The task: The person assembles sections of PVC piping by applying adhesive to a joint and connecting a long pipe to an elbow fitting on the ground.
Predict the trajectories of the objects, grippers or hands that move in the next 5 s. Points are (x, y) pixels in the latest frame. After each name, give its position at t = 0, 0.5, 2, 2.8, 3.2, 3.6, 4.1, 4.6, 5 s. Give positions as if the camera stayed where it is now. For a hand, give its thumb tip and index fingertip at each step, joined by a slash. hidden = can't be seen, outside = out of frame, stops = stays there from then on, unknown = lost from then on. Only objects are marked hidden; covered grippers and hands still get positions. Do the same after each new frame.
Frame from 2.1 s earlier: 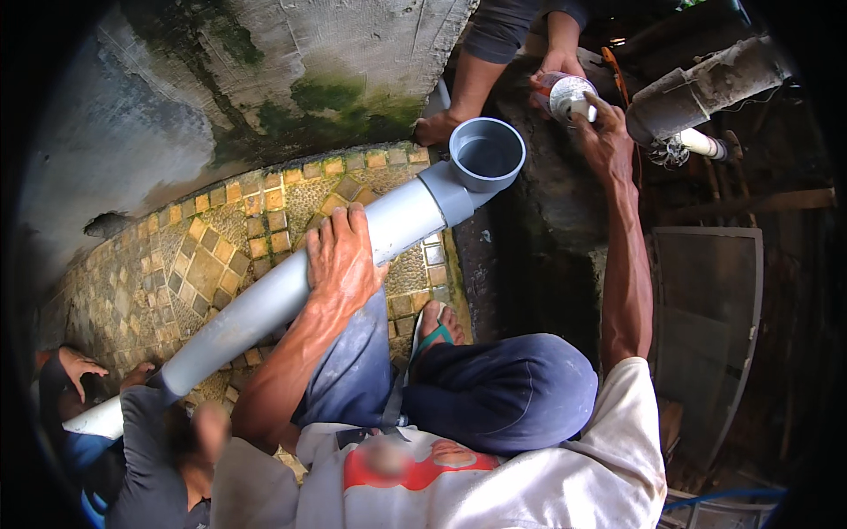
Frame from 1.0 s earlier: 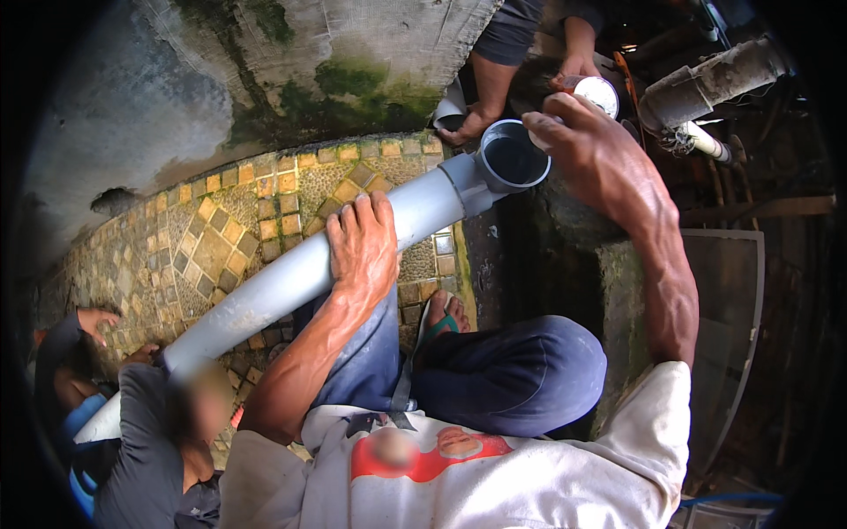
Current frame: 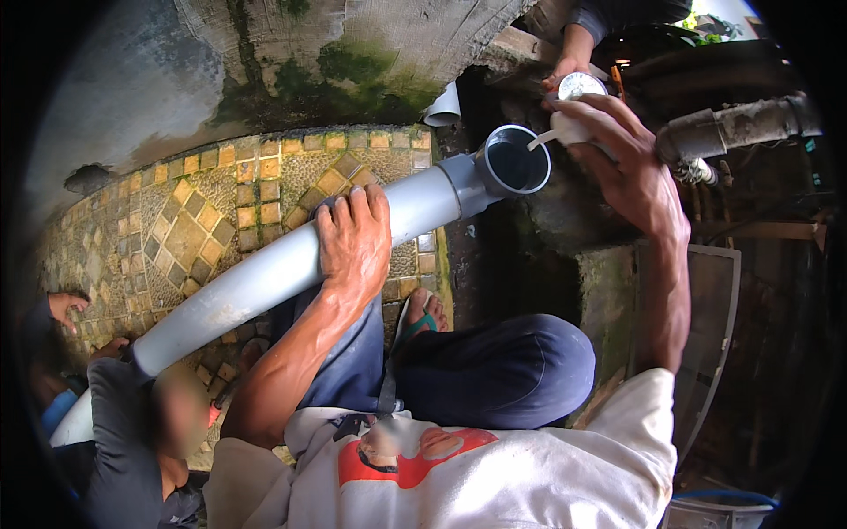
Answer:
white glue cap with applicator brush: (564, 130) (587, 105) hidden (587, 111) (597, 106) (582, 172) (553, 158) (553, 165) (553, 175)
right hand: (584, 150)/(564, 116) (597, 117)/(583, 91) (541, 184)/(505, 156) (599, 126)/(582, 101) (604, 115)/(594, 88) (602, 180)/(583, 144) (572, 173)/(553, 136) (562, 177)/(569, 141) (551, 193)/(566, 165)

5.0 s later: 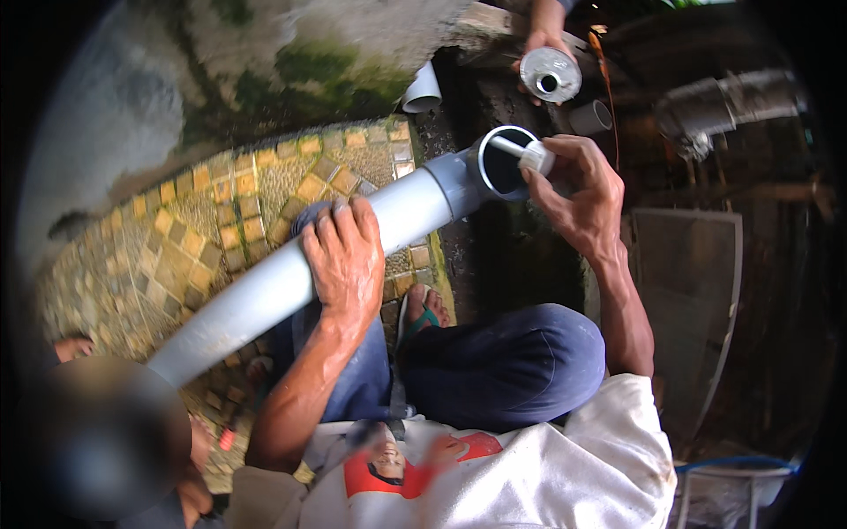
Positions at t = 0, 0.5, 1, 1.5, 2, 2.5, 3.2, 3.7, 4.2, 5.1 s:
white glue cap with applicator brush: (532, 156) hidden hidden hidden (466, 97) hidden hidden hidden (488, 123) (447, 121)
left hand: (364, 228)/(356, 198) (359, 257)/(344, 196) (350, 258)/(334, 195) (359, 259)/(343, 195) (343, 261)/(330, 198) (345, 261)/(331, 199) (349, 258)/(333, 196) (347, 257)/(332, 196) (343, 261)/(328, 197) (343, 260)/(325, 199)
right hand: (533, 175)/(545, 143) (586, 123)/(605, 82) (537, 84)/(540, 65) (578, 100)/(589, 83) (477, 98)/(473, 96) (445, 88)/(458, 79) (573, 117)/(583, 98) (572, 109)/(574, 96) (494, 122)/(493, 118) (422, 115)/(436, 99)

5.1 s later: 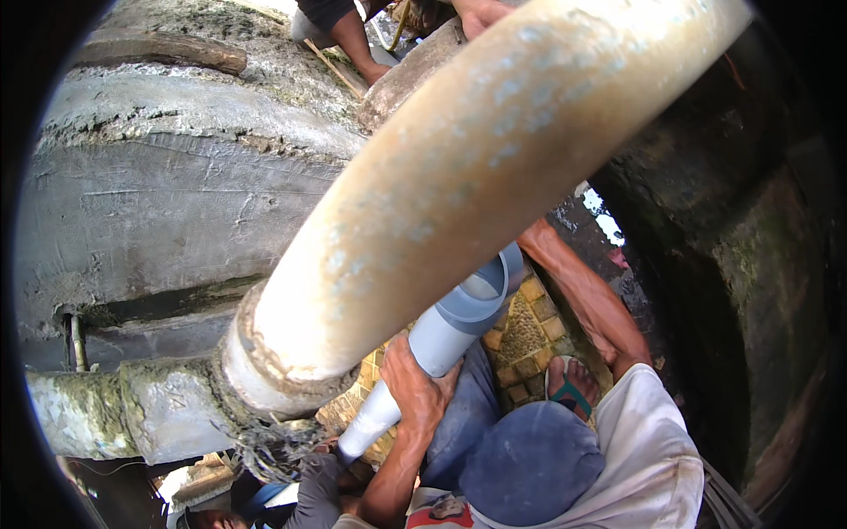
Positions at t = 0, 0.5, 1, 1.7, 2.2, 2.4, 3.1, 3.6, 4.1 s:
white glue cap with applicator brush: (529, 163) (520, 168) (514, 181) (528, 151) (522, 99) (517, 66) (474, 213) (483, 205) (506, 177)
right hand: (476, 195)/(473, 175) (521, 167)/(523, 159) (521, 175)/(517, 171) (535, 154)/(538, 138) (531, 82)/(511, 64) (537, 79)/(523, 56) (481, 211)/(479, 216) (489, 201)/(496, 201) (511, 175)/(506, 167)

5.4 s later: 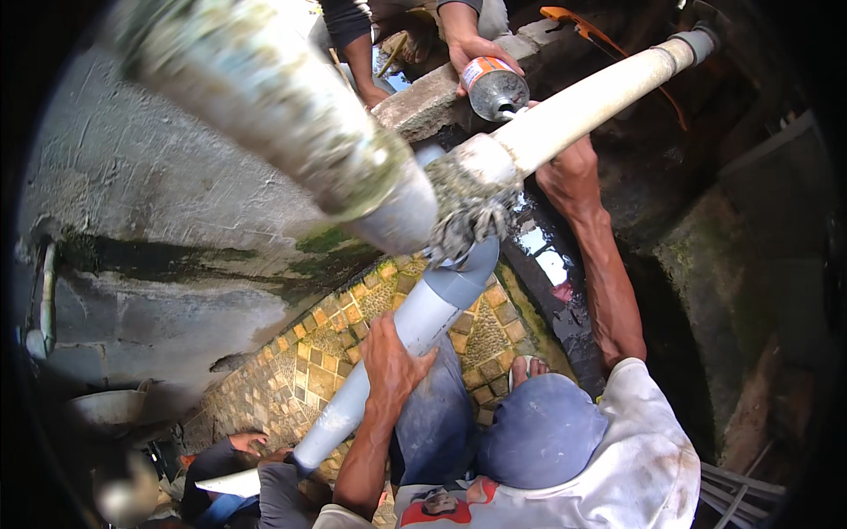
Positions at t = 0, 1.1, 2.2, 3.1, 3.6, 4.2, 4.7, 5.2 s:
long grey PVC pipe with elbow fittings: (377, 373) (370, 378) (366, 358) (377, 310) (386, 304) (368, 293) stops
white glue cap with applicator brush: (521, 114) hidden hidden (468, 29) stops
left hand: (433, 349)/(395, 308) (448, 340)/(418, 296) (318, 376)/(329, 370) (299, 341)/(311, 337) (297, 340)/(309, 335) (288, 327)/(299, 323) stops
right hand: (539, 134)/(543, 114) (510, 258)/(497, 225) (495, 235)/(491, 236) (471, 234)/(491, 246) (495, 166)/(518, 167) (469, 204)/(505, 192) (471, 202)/(505, 188) (478, 201)/(497, 189)

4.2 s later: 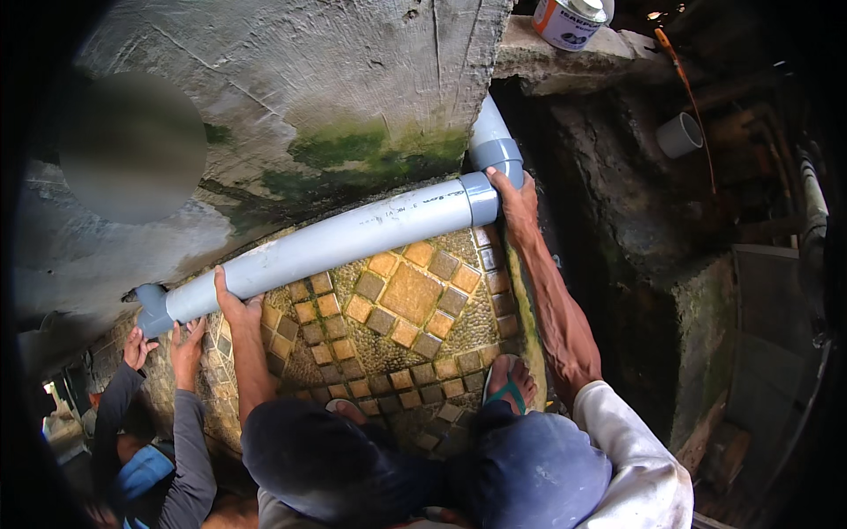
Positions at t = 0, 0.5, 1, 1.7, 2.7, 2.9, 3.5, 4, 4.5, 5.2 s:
long grey PVC pipe with elbow fittings: (331, 243) (329, 249) (334, 259) (324, 247) (328, 250) (313, 241) (313, 237) (311, 222) (311, 222) (307, 211)
left hand: (217, 267)/(229, 262) (215, 265)/(229, 262) (215, 268)/(228, 267) (214, 260)/(228, 257) (222, 256)/(236, 248) (216, 261)/(230, 254) (221, 261)/(233, 257) (230, 251)/(242, 252) (233, 250)/(249, 249) (243, 311)/(257, 302)
right hand: (491, 172)/(519, 172) (494, 170)/(523, 169) (500, 172)/(516, 167) (548, 189)/(561, 181) (531, 157)/(542, 153) (516, 150)/(523, 146) (518, 143)/(519, 139) (523, 135)/(519, 130) (527, 133)/(520, 129) (536, 137)/(522, 137)

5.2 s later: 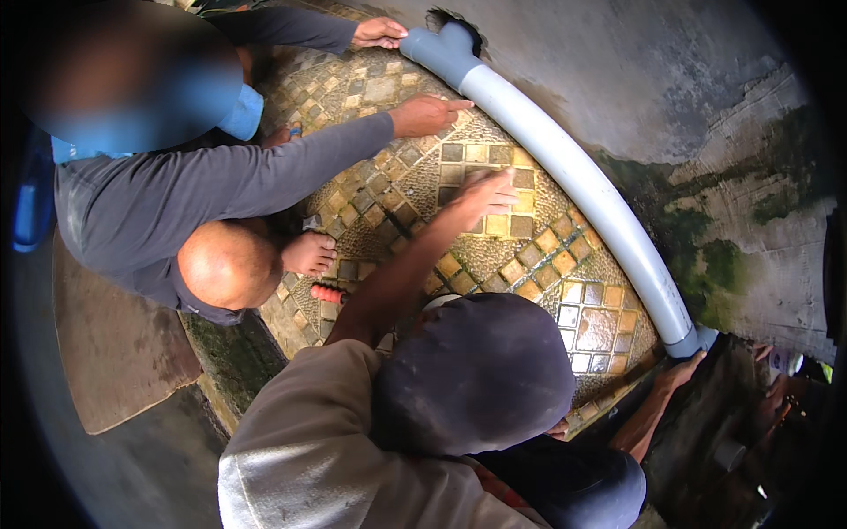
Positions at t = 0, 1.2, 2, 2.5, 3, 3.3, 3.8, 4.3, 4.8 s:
long grey PVC pipe with elbow fittings: (596, 193) (593, 193) (579, 180) stops
wooden stick with blue band: hidden hidden hidden hidden (415, 169) (432, 151) (435, 142) stops
left hand: (514, 170)/(509, 175) (462, 93)/(495, 110) (346, 315)/(346, 293) (308, 209)/(297, 216) (386, 218)/(378, 203) (404, 201)/(395, 185) (407, 188)/(399, 173) (408, 190)/(399, 167) (410, 186)/(401, 163)
right hand: (705, 353)/(696, 340) (707, 343)/(697, 337) (648, 370)/(655, 364) (629, 353)/(634, 346) (621, 342)/(628, 335) (620, 353)/(628, 344) (634, 294)/(657, 269) (636, 290)/(660, 249) (638, 299)/(665, 266)

